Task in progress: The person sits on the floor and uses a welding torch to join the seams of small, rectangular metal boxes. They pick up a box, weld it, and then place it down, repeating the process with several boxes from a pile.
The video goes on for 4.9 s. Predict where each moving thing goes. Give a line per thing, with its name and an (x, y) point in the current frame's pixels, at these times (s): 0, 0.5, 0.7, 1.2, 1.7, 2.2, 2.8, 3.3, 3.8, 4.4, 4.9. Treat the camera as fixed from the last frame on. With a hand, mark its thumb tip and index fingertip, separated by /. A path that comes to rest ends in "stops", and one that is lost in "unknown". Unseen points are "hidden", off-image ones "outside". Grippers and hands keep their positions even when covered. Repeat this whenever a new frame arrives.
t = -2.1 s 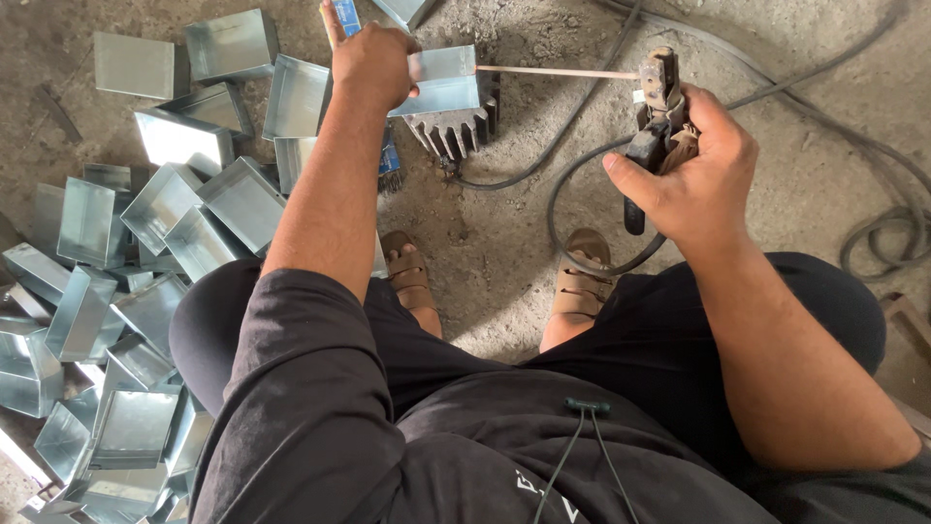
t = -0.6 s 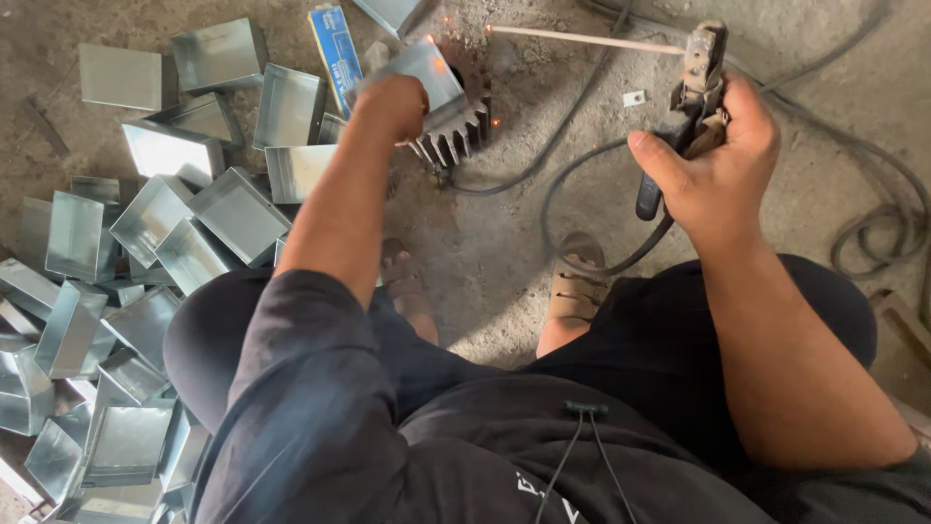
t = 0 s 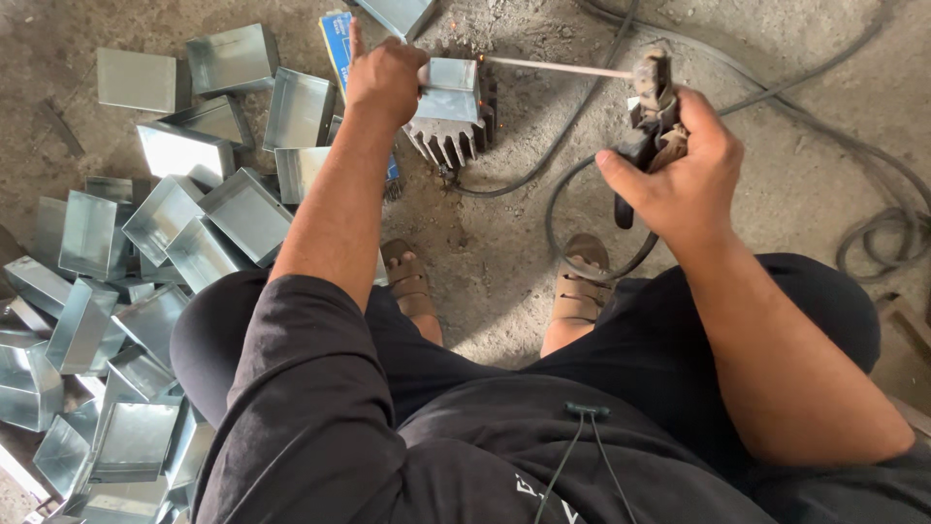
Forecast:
welding electrode holder with rod: (649, 128) (640, 131) (640, 129) (636, 127) (675, 112) (664, 113) (653, 130) (640, 136) (680, 115) (728, 96) (784, 93)
small rectangular metal box: (441, 90) (442, 92) (443, 90) (443, 90) (438, 94) (441, 90) (439, 112) (443, 95) (443, 113) (436, 145) outside
left hand: (405, 87)/(421, 74) (402, 79)/(427, 72) (405, 76)/(426, 68) (407, 61)/(410, 63) (413, 89)/(421, 42) (406, 87)/(422, 66) (409, 110)/(424, 86) (411, 101)/(413, 85) (406, 105)/(429, 84) (411, 146)/(428, 116) outside
right hand: (605, 149)/(648, 119) (596, 154)/(639, 110) (597, 153)/(637, 113) (598, 150)/(634, 114) (627, 135)/(670, 103) (618, 138)/(662, 106) (611, 153)/(653, 109) (601, 163)/(634, 118) (631, 142)/(669, 108) (672, 112)/(723, 69) (740, 94)/(782, 59)

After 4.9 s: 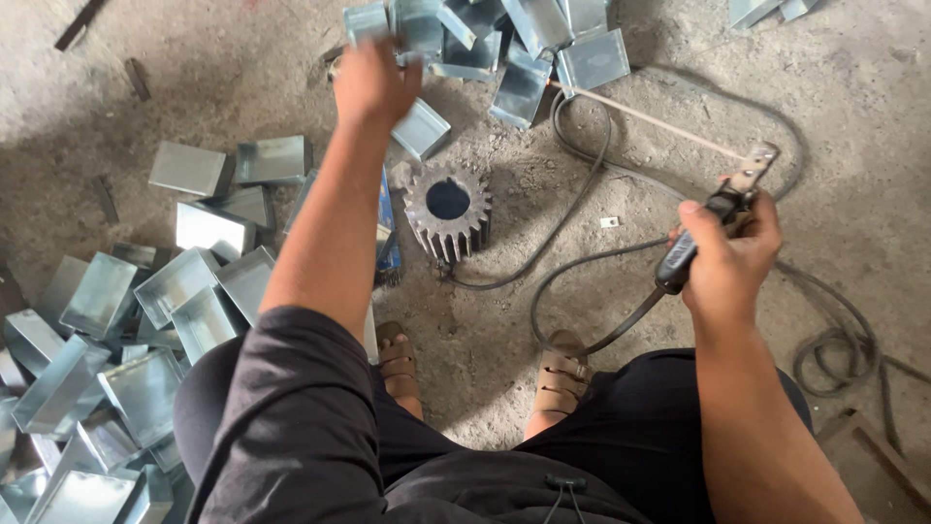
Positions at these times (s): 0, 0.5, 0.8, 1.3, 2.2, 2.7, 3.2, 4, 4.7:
welding electrode holder with rod: (723, 208) (699, 198) (671, 187) (678, 189) (687, 206) (623, 232) (611, 232) (624, 223) (617, 229)
small rectangular metal box: (359, 217) (359, 217) (359, 217) (414, 166) (447, 181) stops
left hand: (410, 56)/(396, 53) (378, 259)/(361, 248) (393, 263)/(377, 259) (447, 181)/(448, 169) (424, 173)/(429, 161) (428, 189)/(428, 155) (434, 190)/(431, 158) stops
right hand: (690, 207)/(720, 184) (677, 201)/(699, 176) (645, 200)/(664, 173) (647, 197)/(672, 169) (652, 215)/(680, 187) (590, 250)/(620, 214) (579, 248)/(609, 212) (596, 231)/(620, 219) (590, 233)/(611, 217)

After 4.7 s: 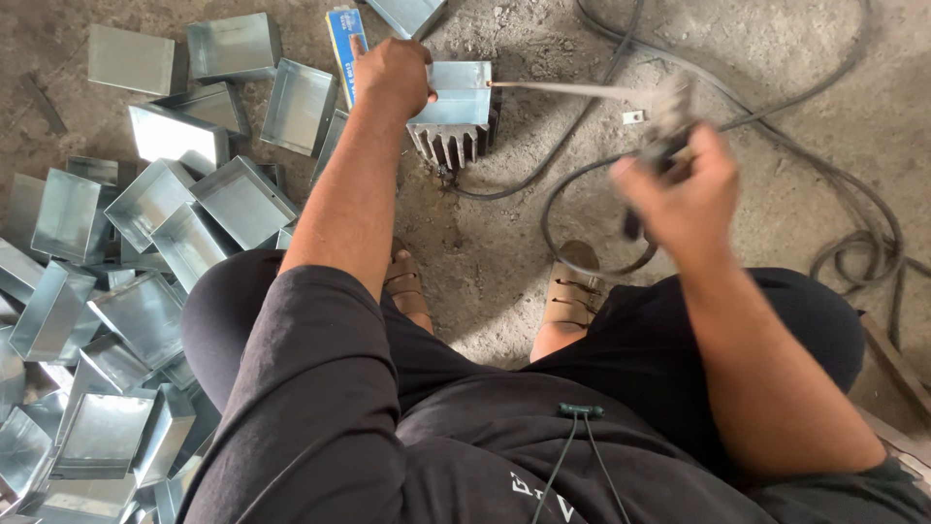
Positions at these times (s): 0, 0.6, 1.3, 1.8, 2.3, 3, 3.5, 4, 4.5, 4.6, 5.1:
welding electrode holder with rod: (658, 150) (634, 173) (621, 190) (646, 165) (639, 165) (641, 162) (650, 163) (700, 148) (697, 139) (678, 139) (646, 147)
small rectangular metal box: (449, 95) (453, 89) (456, 85) (457, 84) (457, 84) (456, 82) (458, 84) (458, 59) (448, 71) (452, 67) (453, 84)
left hand: (433, 99)/(427, 64) (436, 92)/(431, 55) (440, 90)/(435, 51) (439, 90)/(434, 53) (439, 90)/(433, 52) (432, 78)/(430, 74) (441, 84)/(436, 49) (442, 67)/(436, 3) (429, 88)/(423, 50) (430, 83)/(426, 54) (414, 76)/(438, 53)
right hand: (624, 156)/(650, 135) (601, 184)/(636, 152) (589, 200)/(626, 151) (608, 191)/(645, 142) (605, 187)/(643, 142) (606, 186)/(643, 141) (608, 182)/(650, 135) (650, 161)/(692, 145) (649, 154)/(690, 126) (638, 155)/(676, 129) (605, 165)/(651, 120)

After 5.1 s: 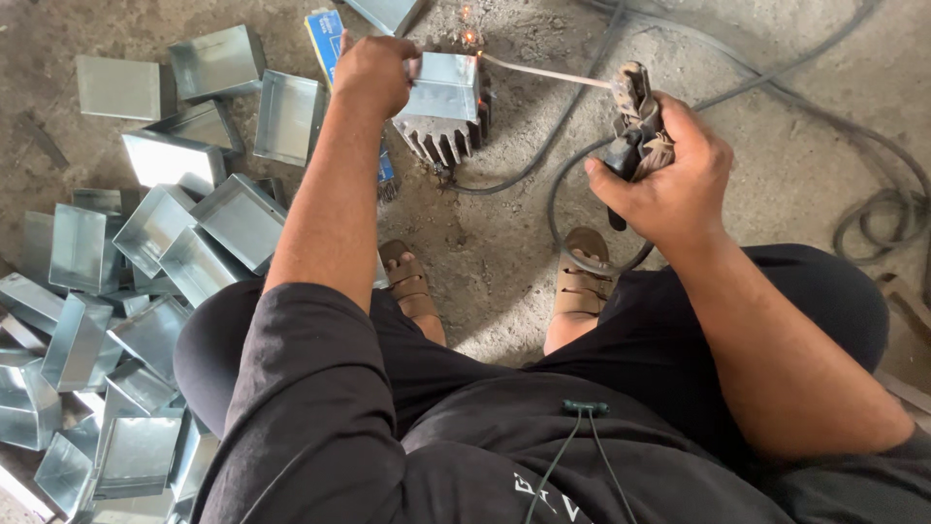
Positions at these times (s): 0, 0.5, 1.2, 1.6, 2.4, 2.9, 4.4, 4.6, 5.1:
welding electrode holder with rod: (630, 137) (631, 136) (643, 126) (648, 120) (628, 130) (665, 111) (647, 138) (626, 147) (614, 147)
left hand: (397, 85)/(419, 59) (398, 79)/(422, 54) (398, 71)/(402, 45) (399, 86)/(418, 56) (396, 68)/(411, 52) (408, 78)/(410, 47) (398, 104)/(403, 75) (403, 105)/(402, 74) (405, 103)/(386, 76)
right hand: (590, 159)/(633, 108) (590, 159)/(627, 106) (602, 141)/(637, 104) (604, 139)/(648, 106) (591, 155)/(625, 112) (617, 131)/(663, 105) (603, 161)/(646, 123) (587, 173)/(628, 115) (578, 174)/(614, 114)

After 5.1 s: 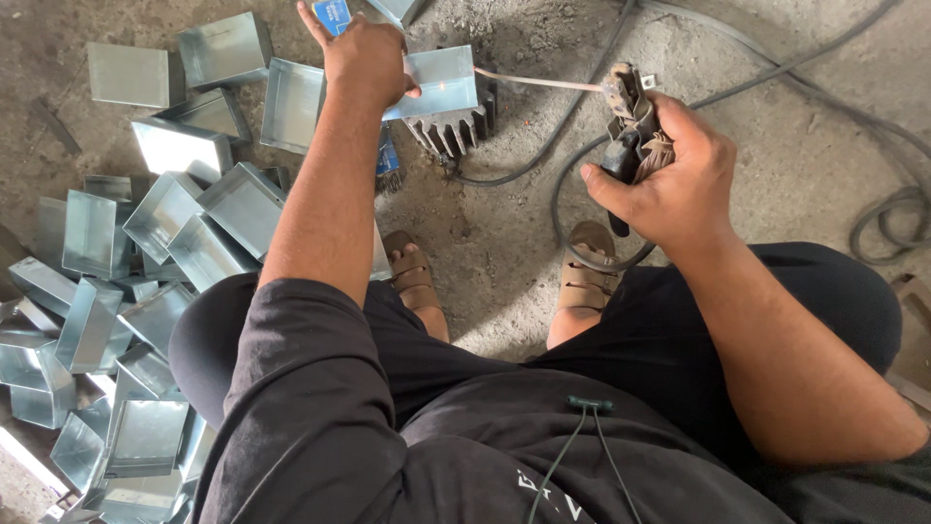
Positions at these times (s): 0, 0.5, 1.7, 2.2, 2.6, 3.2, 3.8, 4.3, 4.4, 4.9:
welding electrode holder with rod: (626, 140) (630, 139) (669, 116) (656, 111) (624, 123) (616, 123) (624, 118) (718, 91) (773, 76) (779, 55)
small rectangular metal box: (433, 82) hidden (425, 77) (437, 72) (442, 83) (440, 81) (441, 81) (441, 82) (442, 85) (436, 137)
left hand: (411, 94)/(393, 66) (408, 81)/(390, 63) (391, 91)/(406, 86) (390, 74)/(406, 62) (387, 80)/(415, 63) (395, 91)/(401, 77) (392, 56)/(400, 54) (398, 80)/(413, 57) (399, 79)/(413, 56) (415, 129)/(429, 104)
right hand: (588, 168)/(626, 106) (590, 165)/(622, 114) (620, 135)/(664, 100) (609, 135)/(656, 95) (584, 149)/(622, 104) (578, 146)/(612, 100) (589, 145)/(617, 96) (702, 71)/(718, 54) (806, 32)/(770, 29) (814, 6)/(768, 43)

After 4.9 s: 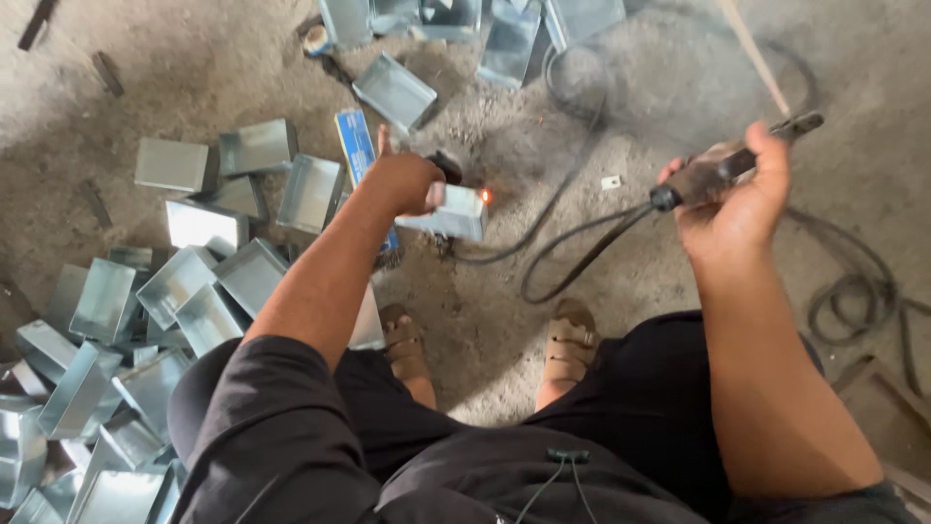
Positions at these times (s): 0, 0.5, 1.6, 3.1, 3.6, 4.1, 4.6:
welding electrode holder with rod: (730, 164) (746, 145) (703, 140) (666, 147) (623, 180) (614, 177) (616, 173)
small rectangular metal box: (360, 215) (360, 215) (387, 113) (452, 149) (442, 143) (449, 143) (444, 136)
left hand: (426, 205)/(439, 184) (380, 40)/(366, 44) (396, 156)/(364, 141) (427, 167)/(440, 126) (426, 162)/(409, 138) (433, 157)/(414, 123) (429, 154)/(408, 132)
right hand: (753, 131)/(721, 155) (775, 115)/(739, 133) (692, 142)/(693, 137) (620, 186)/(670, 145) (588, 216)/(626, 174) (586, 213)/(615, 169) (584, 212)/(614, 168)

